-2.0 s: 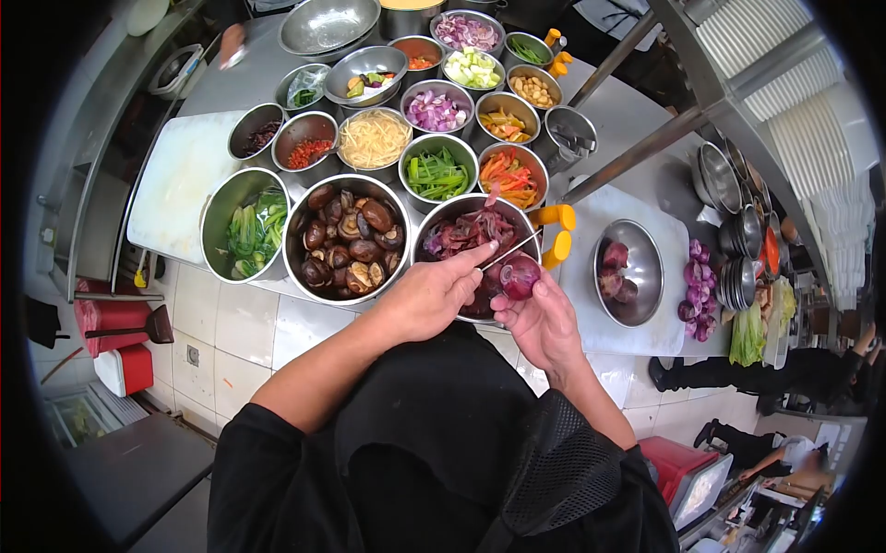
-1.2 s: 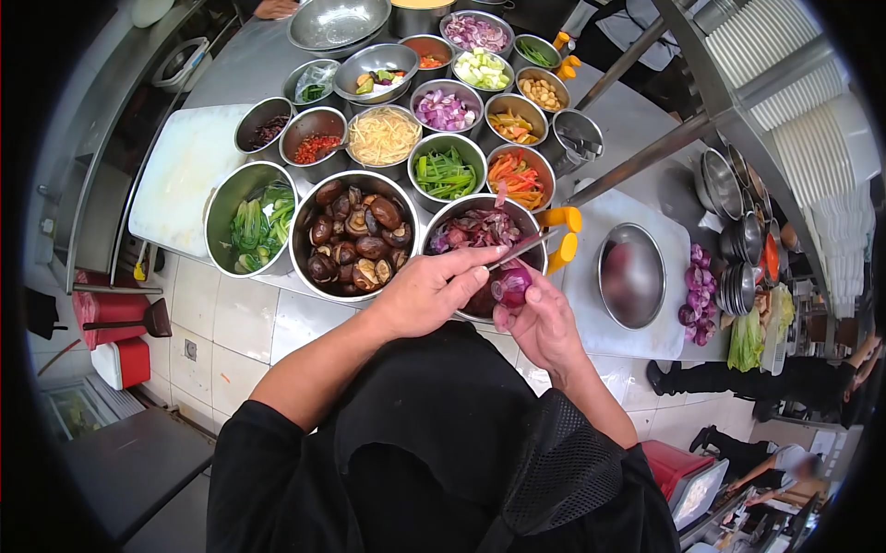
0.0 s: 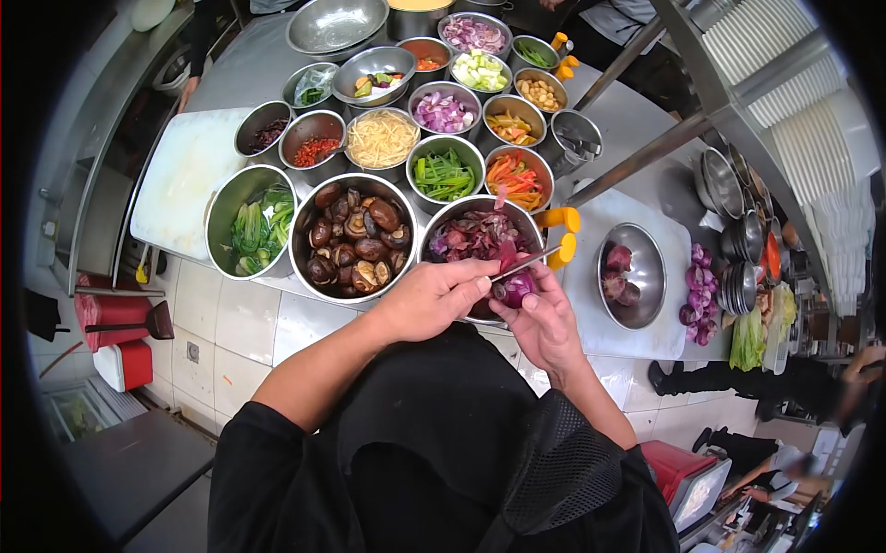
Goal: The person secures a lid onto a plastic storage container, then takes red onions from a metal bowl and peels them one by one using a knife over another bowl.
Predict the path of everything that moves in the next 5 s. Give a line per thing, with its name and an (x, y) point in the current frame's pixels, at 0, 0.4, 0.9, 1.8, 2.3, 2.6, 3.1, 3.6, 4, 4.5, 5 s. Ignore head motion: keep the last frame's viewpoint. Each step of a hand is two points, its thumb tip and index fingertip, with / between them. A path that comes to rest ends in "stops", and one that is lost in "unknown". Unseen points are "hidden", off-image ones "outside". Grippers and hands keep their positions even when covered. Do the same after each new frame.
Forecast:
small kitchen knife: (521, 265) (500, 242) (497, 244) (513, 269) (518, 282) (500, 248) (525, 267) (523, 265) (527, 273) (490, 240) (503, 248)
left hand: (484, 285)/(492, 266) (471, 270)/(473, 243) (468, 269)/(472, 245) (477, 283)/(493, 258) (481, 296)/(498, 269) (468, 275)/(477, 252) (488, 291)/(504, 261) (487, 290)/(501, 263) (488, 294)/(506, 262) (459, 265)/(462, 242) (473, 270)/(475, 248)
right hand: (526, 297)/(521, 258) (530, 296)/(524, 259) (523, 296)/(521, 256) (513, 293)/(517, 251) (508, 298)/(516, 254) (522, 298)/(528, 254) (527, 294)/(524, 261) (524, 297)/(523, 263) (518, 294)/(521, 261) (530, 296)/(529, 255) (530, 294)/(528, 252)

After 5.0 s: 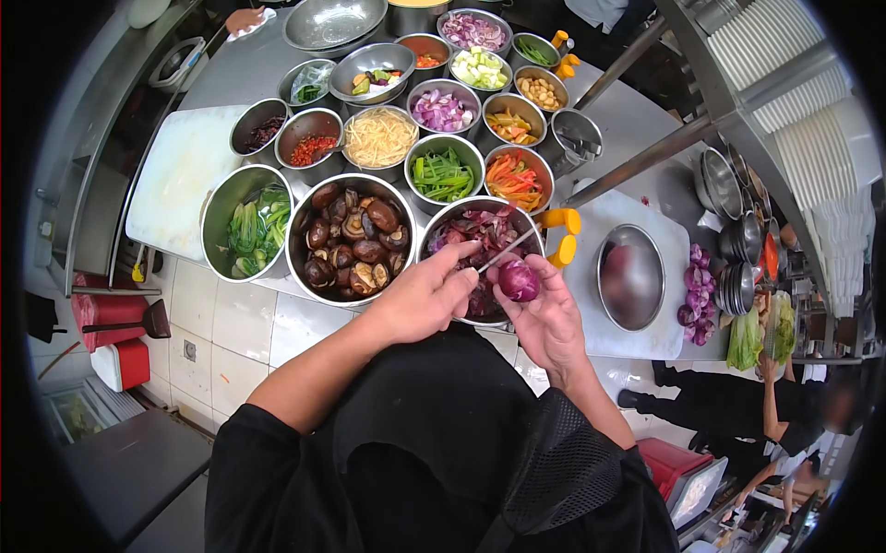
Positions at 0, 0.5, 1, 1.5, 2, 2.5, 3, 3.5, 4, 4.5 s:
small kitchen knife: (504, 252) (521, 269) (521, 255) (527, 279) (492, 254) (508, 251) (514, 252) (511, 247) (519, 286) (516, 283)
glossy purple onion: (519, 281) (520, 281) (520, 280) (520, 274) (548, 282) (690, 304) (691, 298) (691, 298) hidden hidden
brownish red onion: (629, 295) (629, 295) (629, 295) (629, 295) (629, 295) (629, 295) (627, 294) (609, 274) (542, 273) (529, 281)
left hand: (474, 274)/(475, 251) (482, 293)/(502, 256) (481, 284)/(497, 250) (491, 295)/(502, 256) (455, 275)/(450, 253) (480, 274)/(472, 241) (490, 274)/(494, 246) (492, 269)/(504, 243) (478, 304)/(485, 268) (480, 302)/(491, 268)
right hand: (531, 299)/(529, 256) (508, 298)/(535, 257) (508, 298)/(541, 257) (511, 298)/(535, 254) (552, 304)/(547, 250) (678, 303)/(698, 301) (624, 310)/(634, 297) (613, 289)/(612, 250) (533, 294)/(551, 254) (511, 302)/(535, 261)

